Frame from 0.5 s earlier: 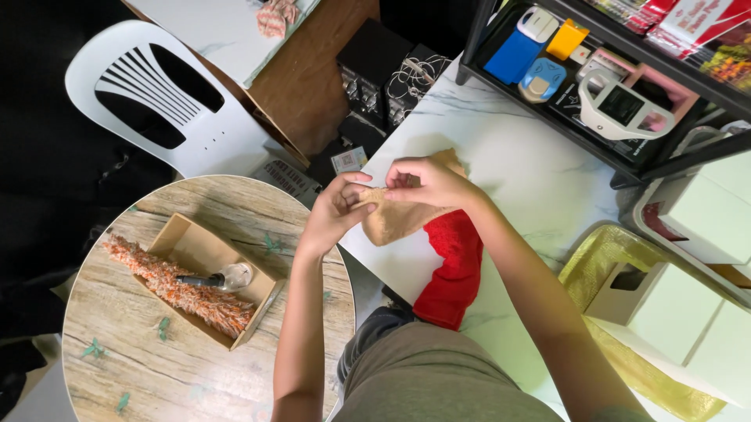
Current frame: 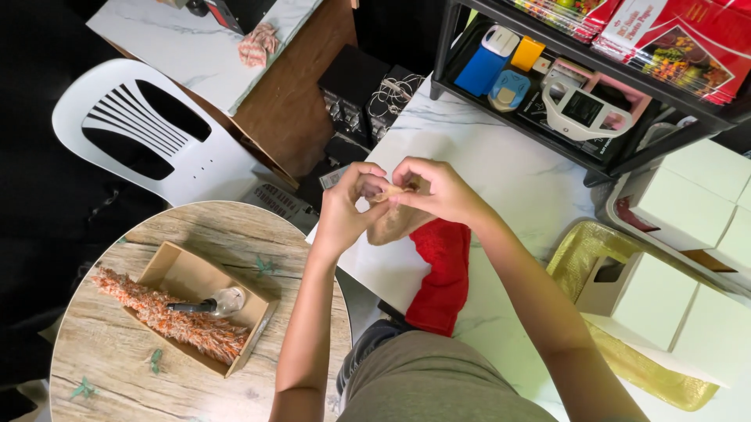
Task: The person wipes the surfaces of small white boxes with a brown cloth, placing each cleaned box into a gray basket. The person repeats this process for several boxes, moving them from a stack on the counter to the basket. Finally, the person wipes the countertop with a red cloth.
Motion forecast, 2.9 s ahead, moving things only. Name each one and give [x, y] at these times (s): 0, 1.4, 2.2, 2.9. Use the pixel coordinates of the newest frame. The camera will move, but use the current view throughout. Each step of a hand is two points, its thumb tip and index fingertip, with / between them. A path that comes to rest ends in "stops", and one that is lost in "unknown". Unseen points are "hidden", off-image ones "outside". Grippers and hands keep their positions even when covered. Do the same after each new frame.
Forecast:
brown cloth: [395, 215] [453, 73] [476, 170] [476, 170]
left hand: [394, 200]/[382, 173] [398, 31]/[397, 17] [427, 165]/[427, 143] [484, 247]/[503, 223]
right hand: [394, 200]/[398, 187] [530, 13]/outside [507, 157]/[513, 141] [543, 264]/[547, 207]

